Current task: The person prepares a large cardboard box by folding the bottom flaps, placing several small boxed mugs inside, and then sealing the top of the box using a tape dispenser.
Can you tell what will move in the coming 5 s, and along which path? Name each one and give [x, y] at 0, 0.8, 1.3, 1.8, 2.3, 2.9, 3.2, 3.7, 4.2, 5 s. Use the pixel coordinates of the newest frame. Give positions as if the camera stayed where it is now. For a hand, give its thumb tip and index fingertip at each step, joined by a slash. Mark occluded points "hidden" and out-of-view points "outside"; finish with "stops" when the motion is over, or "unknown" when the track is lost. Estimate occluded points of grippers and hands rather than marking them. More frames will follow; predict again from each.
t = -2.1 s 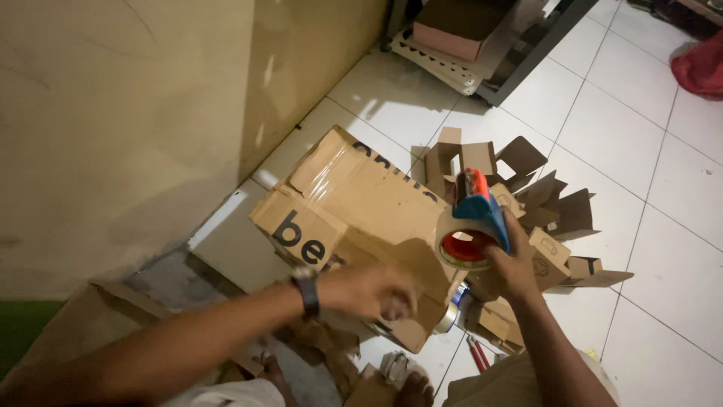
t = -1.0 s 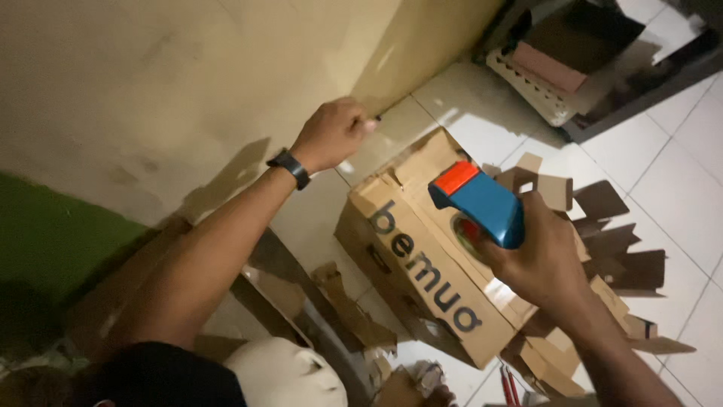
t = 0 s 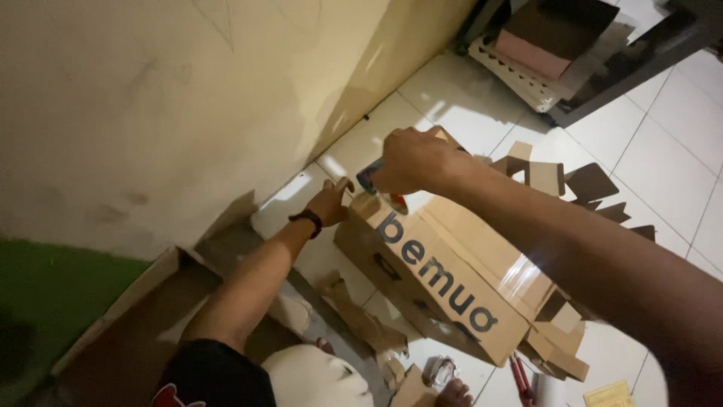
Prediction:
blue and orange tape dispenser: [382, 184] [546, 317] [542, 345] [523, 342] [521, 355] [524, 358] [542, 369] [538, 352] [542, 333] [705, 338]
left hand: [353, 215]/[352, 191] [400, 192]/[368, 212] [400, 184]/[371, 204] [507, 305]/[532, 271] [550, 320]/[565, 283] [531, 332]/[554, 280] [537, 324]/[555, 280] [536, 321]/[554, 283] [545, 328]/[562, 310] outside/[474, 403]
right hand: [391, 185]/[404, 190] [544, 346]/[572, 333] [549, 383]/[567, 366] [526, 376]/[546, 350] [518, 382]/[534, 368] [526, 387]/[538, 369] [547, 404]/[557, 361] [536, 383]/[538, 344] [545, 364]/[543, 355] [683, 358]/outside

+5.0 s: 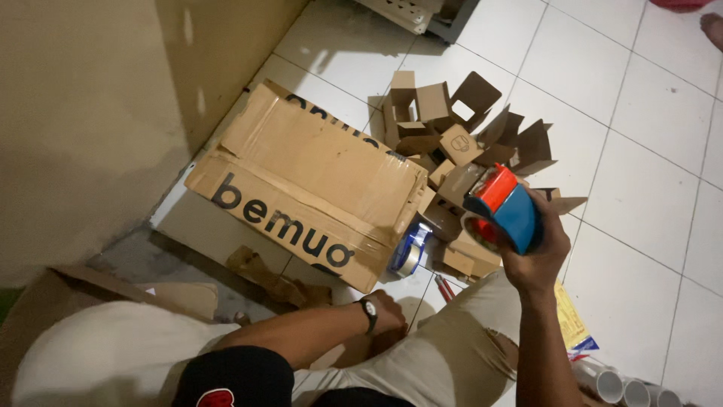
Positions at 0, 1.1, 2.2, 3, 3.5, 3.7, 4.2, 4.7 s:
blue and orange tape dispenser: [503, 211] [432, 200] [226, 82] [242, 89] [245, 92] [252, 96] [436, 181] [444, 201]
left hand: [390, 339]/[396, 328] [308, 136]/[365, 173] [244, 112]/[250, 112] [225, 84]/[243, 85] [245, 133]/[261, 120] [256, 133]/[267, 113] [253, 131]/[271, 133] [253, 134]/[261, 134]
right hand: [491, 235]/[528, 198] [430, 226]/[456, 175] [212, 91]/[235, 58] [220, 95]/[252, 78] [229, 95]/[257, 85] [253, 106]/[276, 84] [434, 206]/[458, 188] [450, 231]/[464, 213]

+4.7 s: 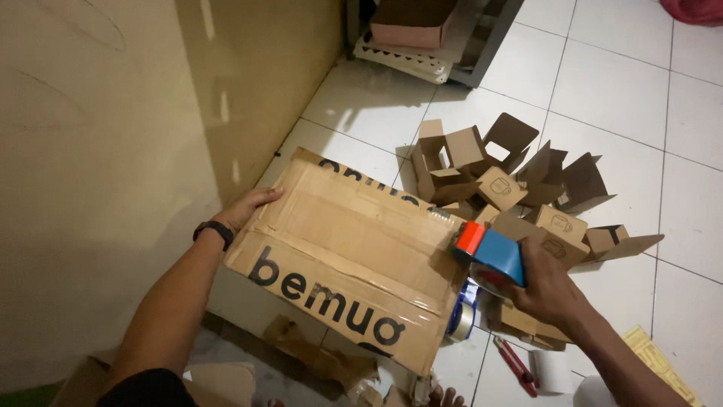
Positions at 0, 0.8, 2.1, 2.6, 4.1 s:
blue and orange tape dispenser: [491, 256] [486, 257] [491, 284] [478, 274] [500, 287]
left hand: [284, 202]/[291, 200] [384, 230]/[361, 196] [471, 274]/[465, 214] [481, 315]/[475, 281] [461, 312]/[475, 287]
right hand: [503, 290]/[517, 268] [499, 291]/[514, 262] [491, 299]/[503, 276] [473, 300]/[485, 268] [498, 301]/[494, 280]

